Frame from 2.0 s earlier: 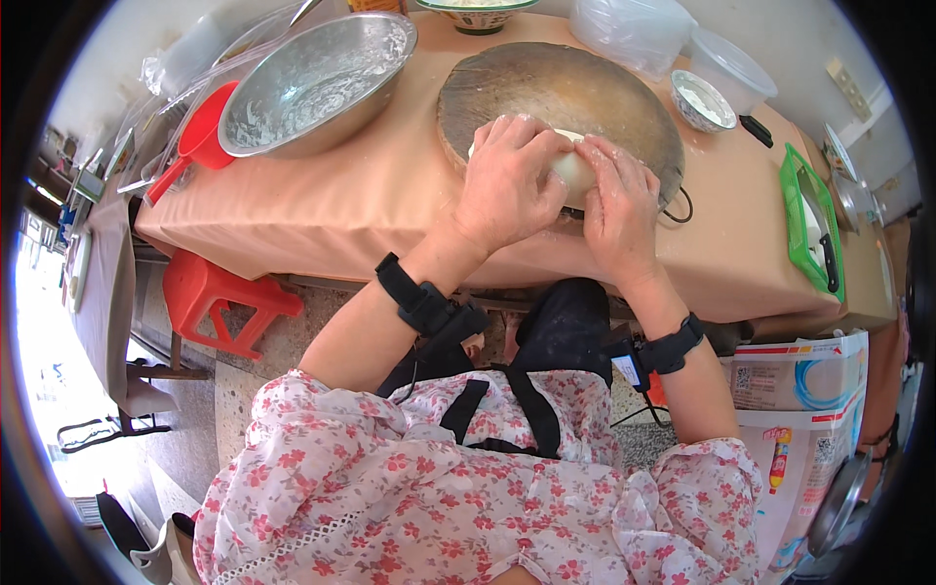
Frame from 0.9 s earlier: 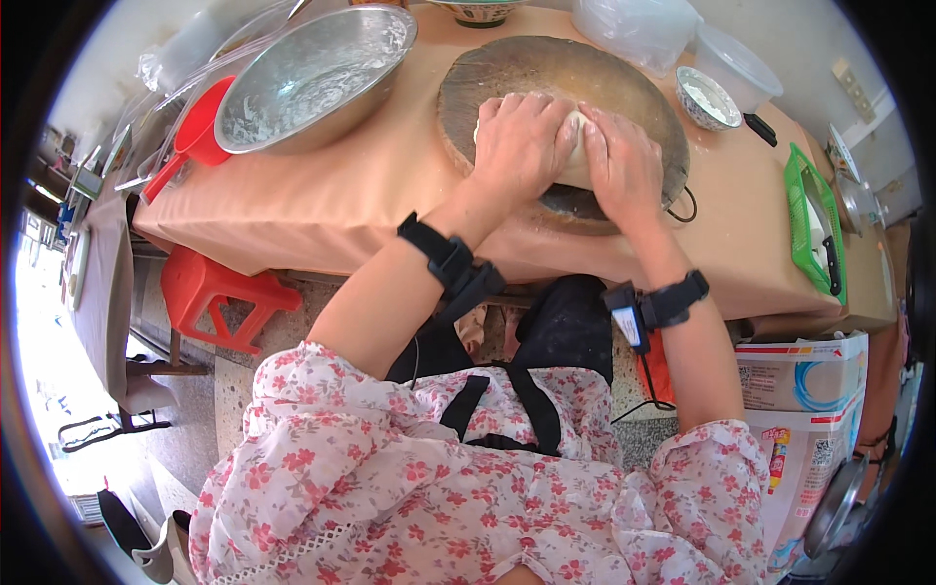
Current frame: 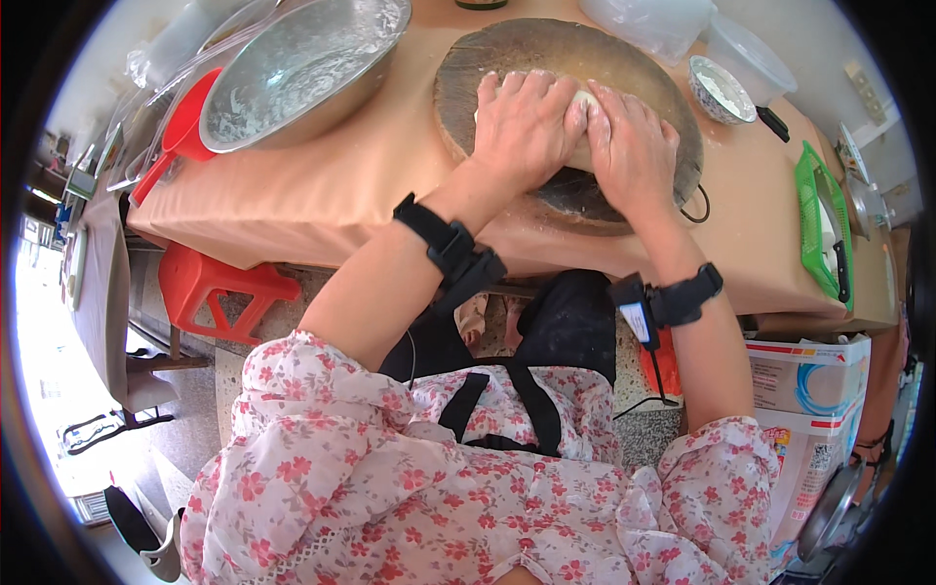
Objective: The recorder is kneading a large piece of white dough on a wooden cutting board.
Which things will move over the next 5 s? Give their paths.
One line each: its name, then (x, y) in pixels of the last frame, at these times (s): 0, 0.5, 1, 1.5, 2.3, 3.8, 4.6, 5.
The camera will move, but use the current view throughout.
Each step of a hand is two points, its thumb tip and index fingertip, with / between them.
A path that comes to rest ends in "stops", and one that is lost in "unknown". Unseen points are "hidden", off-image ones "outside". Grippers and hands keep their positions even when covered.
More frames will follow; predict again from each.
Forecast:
large piece of white dough: (567, 130) (574, 127) (560, 161) (560, 122) (579, 101) (566, 140) (569, 125) (572, 117)
left hand: (577, 109)/(572, 92) (577, 90)/(560, 82) (562, 213)/(558, 157) (580, 149)/(573, 87) (596, 65)/(570, 44) (576, 140)/(581, 108) (580, 70)/(558, 87) (579, 56)/(562, 69)
right hand: (593, 115)/(594, 89) (594, 93)/(592, 83) (577, 213)/(590, 160) (568, 134)/(597, 87) (582, 30)/(580, 50) (596, 136)/(603, 107) (598, 69)/(597, 83) (591, 55)/(592, 64)

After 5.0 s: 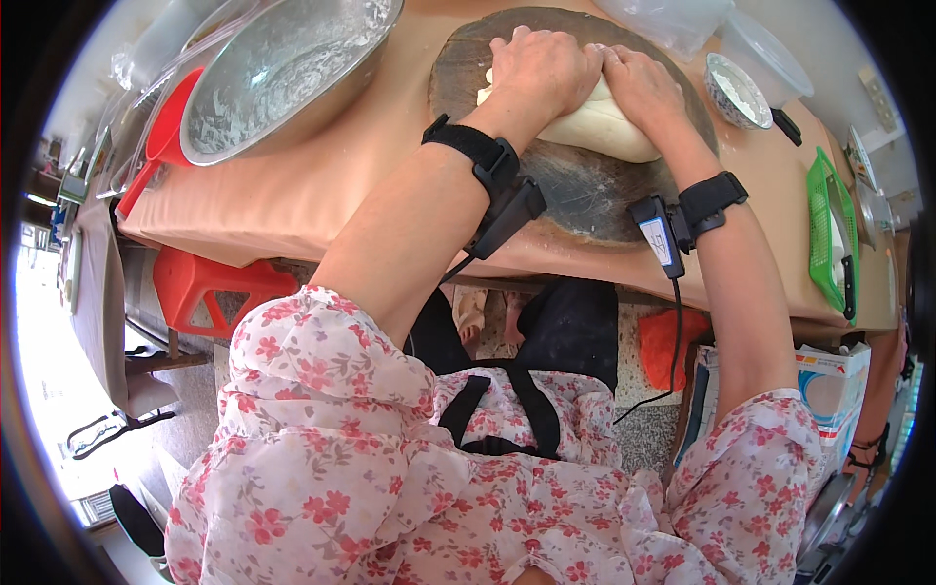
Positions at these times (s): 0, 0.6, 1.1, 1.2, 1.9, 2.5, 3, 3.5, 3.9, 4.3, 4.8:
large piece of white dough: (579, 114) (578, 130) (570, 173) (568, 178) (616, 107) (609, 150) (594, 186) (606, 116) (609, 90) (609, 104) (602, 152)
left hand: (590, 49)/(569, 62) (582, 87)/(568, 83) (555, 209)/(574, 160) (547, 218)/(574, 172) (578, 147)/(596, 73) (618, 148)/(613, 116) (592, 256)/(611, 194) (619, 157)/(617, 80) (642, 117)/(606, 58) (624, 146)/(615, 73) (592, 206)/(617, 148)
right hand: (602, 48)/(601, 57) (603, 88)/(600, 90) (593, 211)/(607, 157) (592, 223)/(608, 169) (657, 165)/(673, 95) (634, 135)/(629, 114) (610, 244)/(630, 193) (622, 103)/(632, 77) (625, 51)/(618, 55) (623, 88)/(626, 72) (631, 208)/(646, 158)

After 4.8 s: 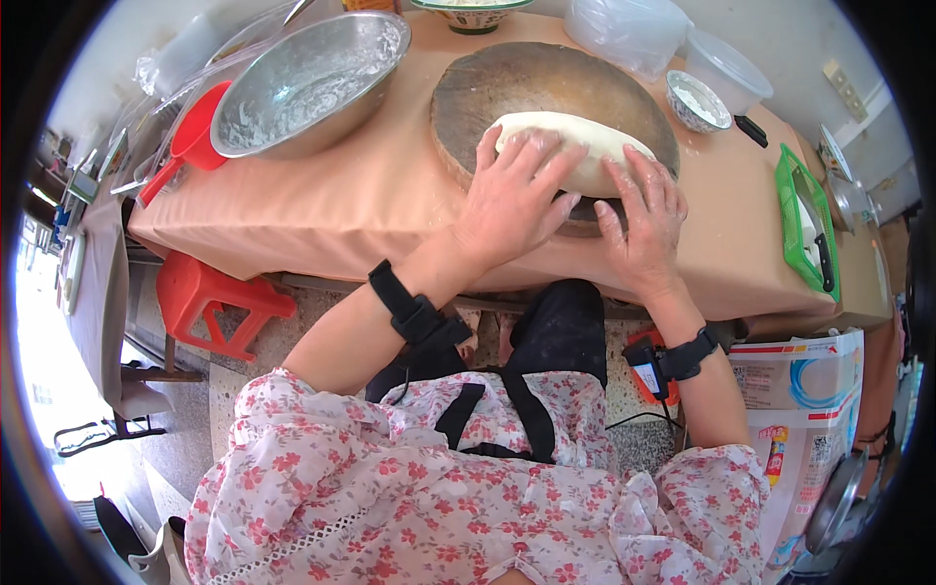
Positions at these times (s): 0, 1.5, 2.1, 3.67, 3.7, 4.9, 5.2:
large piece of white dough: (573, 154) (576, 155) (576, 172) (573, 185) (573, 186) (576, 138) (570, 155)
left hand: (568, 201)/(584, 148) (585, 158)/(580, 124) (580, 158)/(583, 136) (559, 218)/(563, 179) (560, 220)/(563, 180) (574, 99)/(557, 101) (572, 159)/(564, 122)
right hand: (602, 200)/(611, 156) (606, 159)/(618, 136) (596, 159)/(601, 136) (595, 227)/(601, 183) (596, 228)/(601, 184) (583, 95)/(588, 106) (590, 161)/(605, 125)

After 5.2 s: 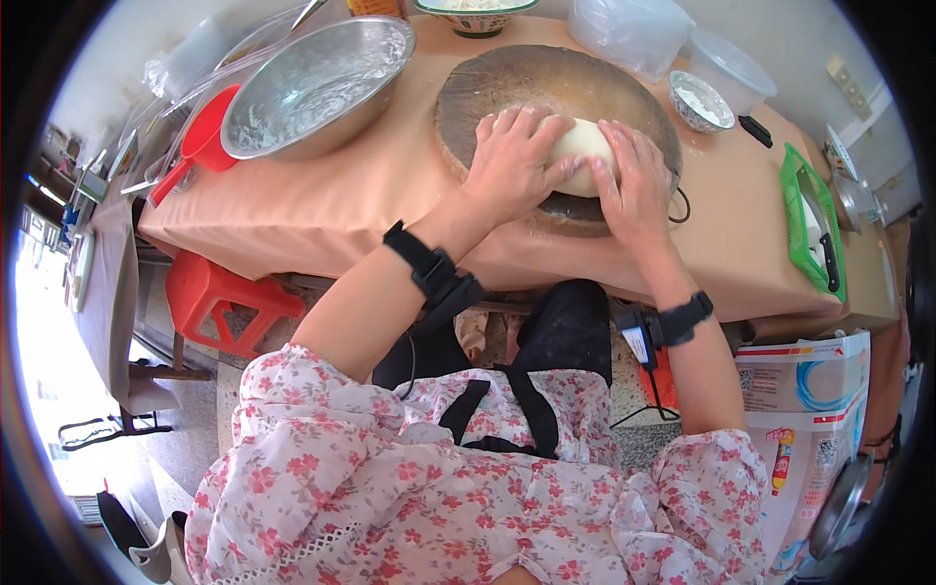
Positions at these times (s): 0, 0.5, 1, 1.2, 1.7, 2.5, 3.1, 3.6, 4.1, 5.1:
large piece of white dough: (570, 156) (579, 169) (567, 146) (569, 148) (558, 178) (568, 135) (562, 163) (552, 171) (566, 132) (557, 163)
left hand: (573, 161)/(564, 124) (539, 196)/(544, 129) (522, 161)/(533, 112) (543, 116)/(529, 85) (556, 203)/(545, 151) (572, 94)/(550, 94) (559, 179)/(550, 133) (566, 216)/(553, 150) (574, 107)/(554, 95) (559, 219)/(554, 155)
right hand: (591, 162)/(605, 126) (608, 210)/(626, 145) (628, 171)/(624, 125) (626, 121)/(625, 102) (578, 206)/(589, 160) (582, 95)/(584, 98) (581, 172)/(590, 134) (577, 200)/(592, 151) (587, 96)/(582, 103) (567, 174)/(579, 134)

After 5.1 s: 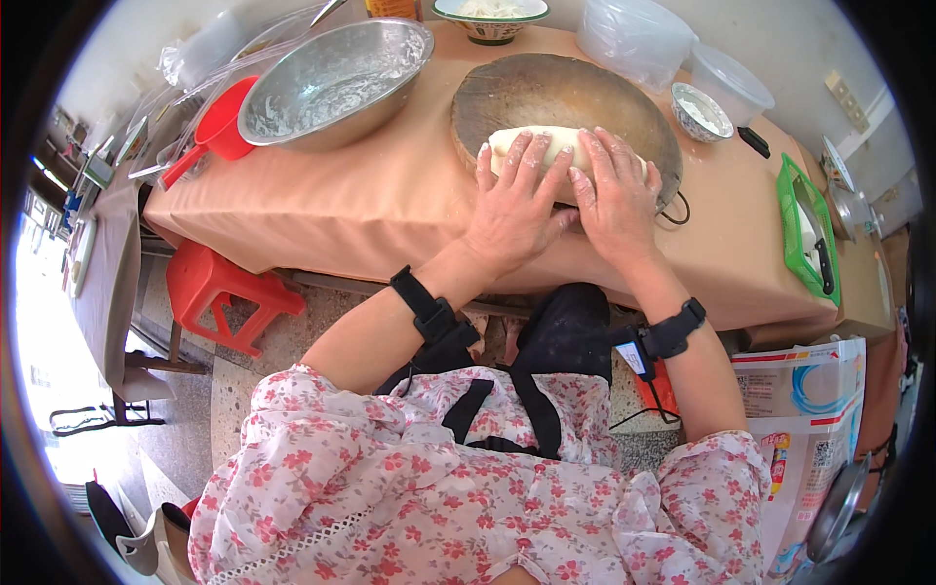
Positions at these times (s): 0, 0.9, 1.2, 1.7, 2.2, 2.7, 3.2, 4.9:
large piece of white dough: (567, 164) (575, 131) (572, 134) (564, 158) (573, 136) (592, 116) (580, 111) (590, 148)
left hand: (567, 218)/(566, 156) (599, 147)/(568, 92) (594, 160)/(569, 99) (550, 224)/(547, 150) (531, 153)/(497, 103) (537, 155)/(516, 117) (540, 151)/(520, 116) (543, 158)/(527, 121)
right hand: (577, 175)/(589, 138) (577, 85)/(577, 97) (576, 97)/(577, 107) (568, 200)/(589, 144) (569, 133)/(597, 106) (599, 69)/(621, 76) (564, 119)/(567, 75) (573, 215)/(594, 152)

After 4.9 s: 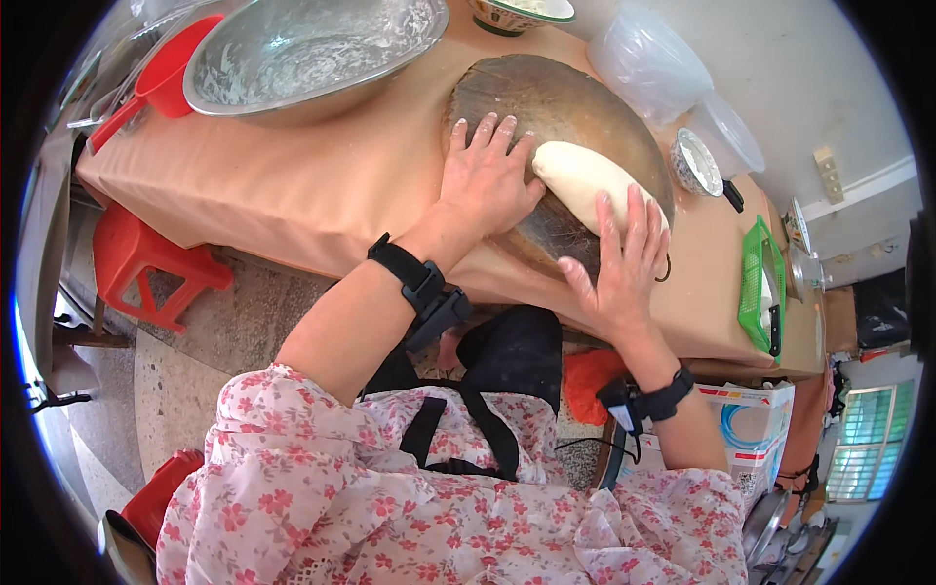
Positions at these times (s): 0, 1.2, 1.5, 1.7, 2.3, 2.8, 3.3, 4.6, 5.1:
large piece of white dough: (600, 190) (600, 152) (593, 185) (590, 178) (614, 139) (586, 161) (584, 156) (578, 165) (613, 150)
right hand: (563, 257)/(603, 195) (610, 148)/(623, 121) (574, 262)/(601, 200) (583, 240)/(606, 183) (629, 94)/(631, 104) (597, 199)/(619, 149) (597, 191)/(626, 142) (571, 235)/(596, 180) (641, 133)/(640, 131)

